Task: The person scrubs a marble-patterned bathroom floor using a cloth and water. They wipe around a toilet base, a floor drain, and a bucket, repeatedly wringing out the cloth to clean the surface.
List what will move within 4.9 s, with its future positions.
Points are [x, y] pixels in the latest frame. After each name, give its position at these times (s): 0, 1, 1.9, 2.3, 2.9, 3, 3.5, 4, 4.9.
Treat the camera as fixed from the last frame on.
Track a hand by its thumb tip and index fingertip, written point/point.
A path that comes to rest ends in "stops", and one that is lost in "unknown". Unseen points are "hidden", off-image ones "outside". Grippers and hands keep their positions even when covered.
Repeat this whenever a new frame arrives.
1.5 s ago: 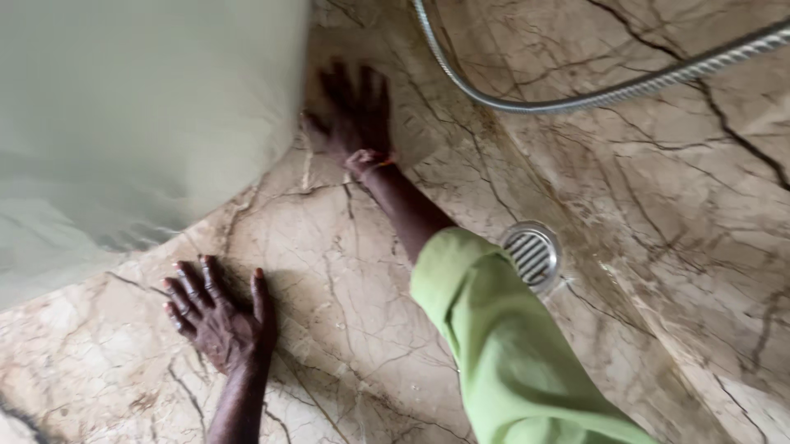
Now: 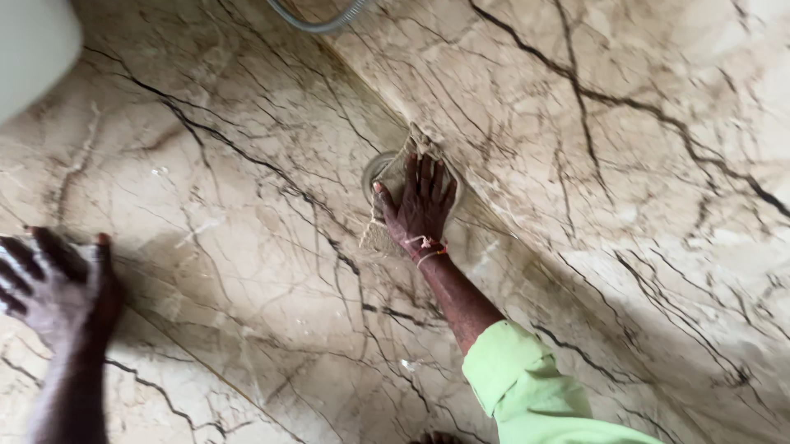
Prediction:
beige cleaning cloth: [417, 183] [628, 411] [437, 310] [416, 278] [353, 406] [366, 405] [204, 265] [231, 109] outside
left hand: [103, 235]/[26, 226] [381, 368]/[350, 320] [385, 369]/[359, 331] [357, 363]/[333, 334] [234, 343]/[208, 324] [210, 341]/[181, 325] [176, 350]/[132, 345] [145, 346]/[95, 348] outside
right hand: [377, 187]/[417, 153] [608, 383]/[644, 379] [428, 360]/[423, 342] [421, 257]/[420, 253] [344, 407]/[323, 383] [359, 383]/[338, 365] [209, 254]/[189, 239] [234, 123]/[218, 104] outside

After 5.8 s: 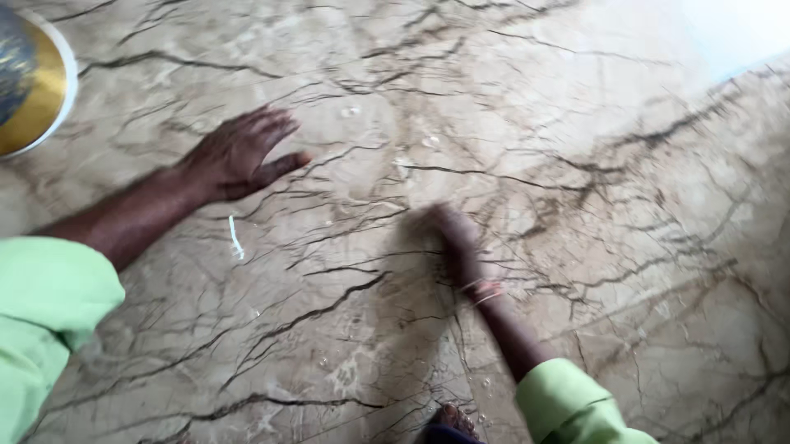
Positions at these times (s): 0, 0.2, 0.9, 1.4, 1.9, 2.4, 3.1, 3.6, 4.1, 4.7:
beige cleaning cloth: [430, 224] [518, 152] [262, 227] [244, 25] [248, 99] [175, 347] [391, 183] [247, 289] [263, 164] [97, 381]
left hand: [303, 163]/[289, 123] [233, 214]/[208, 165] [178, 179]/[143, 145] [175, 179]/[132, 146] [147, 167]/[75, 144] [82, 218]/[55, 201] [215, 268]/[162, 229] [184, 257]/[156, 226] [211, 265]/[164, 228] [38, 364]/[101, 332]
right hand: [442, 231]/[436, 211] [503, 165]/[519, 139] [286, 228]/[257, 216] [249, 56]/[246, 36] [248, 149]/[231, 120] [166, 360]/[129, 355] [375, 203]/[372, 177] [273, 276]/[248, 262] [277, 201]/[271, 178] [69, 351]/[74, 348]

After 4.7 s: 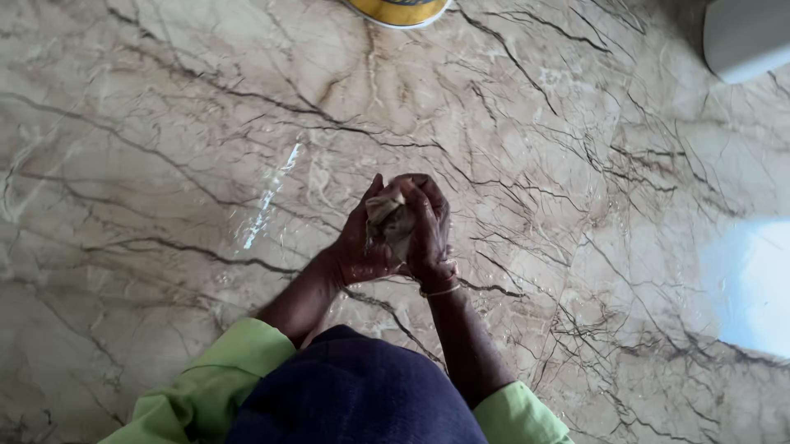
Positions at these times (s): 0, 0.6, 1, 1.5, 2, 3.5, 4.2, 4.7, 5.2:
beige cleaning cloth: [390, 220] hidden hidden hidden hidden outside outside outside hidden
left hand: [373, 180]/[421, 194] [297, 169]/[316, 166] [236, 160]/[264, 162] [223, 146]/[250, 158] [360, 155]/[377, 175] outside outside outside outside
right hand: [400, 189]/[393, 188] [283, 193]/[276, 142] [217, 164]/[234, 151] [217, 151]/[231, 161] [355, 172]/[364, 178] outside outside outside unknown

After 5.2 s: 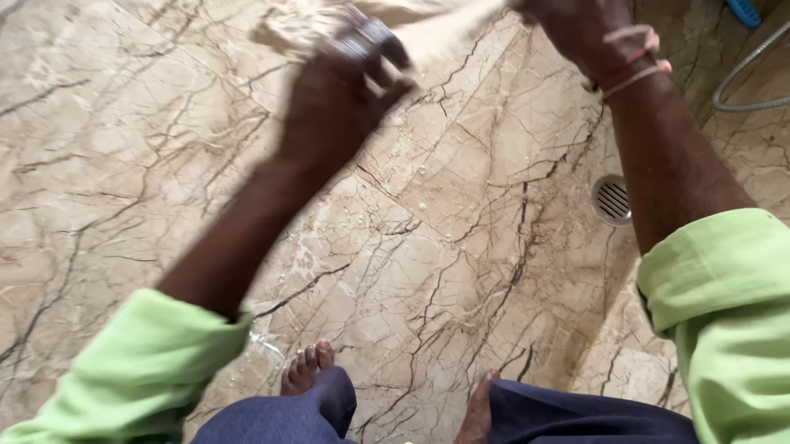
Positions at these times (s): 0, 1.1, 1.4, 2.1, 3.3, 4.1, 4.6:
beige cleaning cloth: hidden [432, 78] [527, 81] [634, 188] [455, 255] [562, 298] [427, 248]
left hand: [411, 86]/[405, 71] [392, 107]/[380, 87] [395, 120]/[375, 102] [406, 116]/[378, 98] [448, 142]/[436, 117] [424, 210]/[417, 183] [394, 240]/[386, 211]

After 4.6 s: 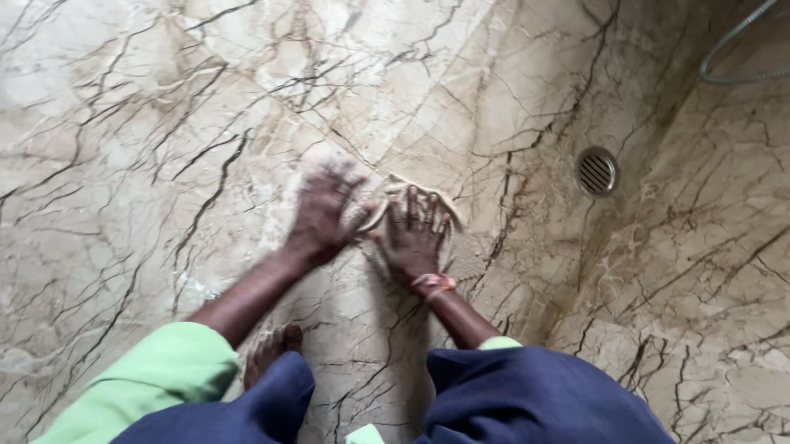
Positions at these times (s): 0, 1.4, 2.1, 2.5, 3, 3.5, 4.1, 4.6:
beige cleaning cloth: [407, 217] [199, 190] [45, 203] outside outside [91, 435] outside outside
left hand: [374, 209]/[365, 177] [278, 171]/[247, 130] [98, 151]/[36, 122] outside outside [89, 372]/[17, 405] outside outside
right hand: [382, 228]/[402, 189] [263, 207]/[252, 167] [143, 294]/[126, 253] [63, 347]/[39, 323] outside [12, 325]/outside outside outside

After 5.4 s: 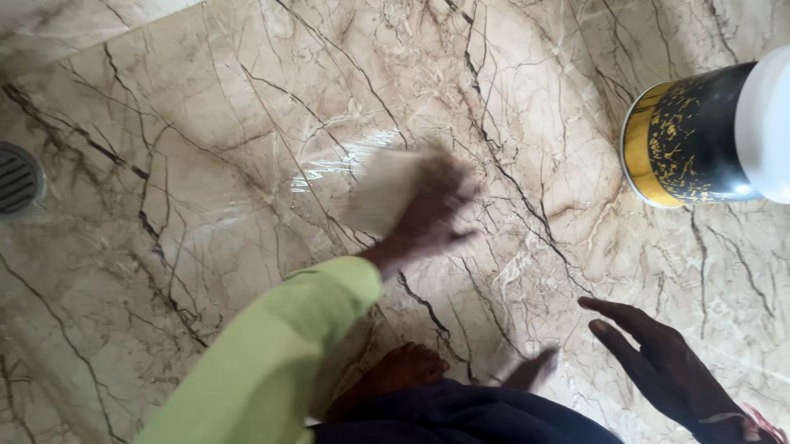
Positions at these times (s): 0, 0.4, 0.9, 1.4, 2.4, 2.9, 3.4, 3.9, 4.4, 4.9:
beige cleaning cloth: [401, 195] [350, 100] [299, 234] [137, 338] [92, 359] [201, 385] outside [98, 385] [74, 310] [17, 211]
left hand: [470, 240]/[471, 196] [404, 106]/[384, 60] [382, 253]/[367, 206] [206, 300]/[153, 272] [120, 287]/[30, 306] [250, 382]/[233, 371] outside [155, 349]/[115, 355] [103, 261]/[46, 263] [21, 200]/[8, 193]
right hand: [599, 333]/[588, 305] [588, 274]/[585, 256] [470, 221]/[471, 203] [337, 189]/[334, 163] [345, 249]/[341, 231] [357, 242]/[355, 223] [370, 229]/[358, 221] [355, 240]/[354, 223] [339, 219]/[333, 200] [284, 286]/[275, 258]

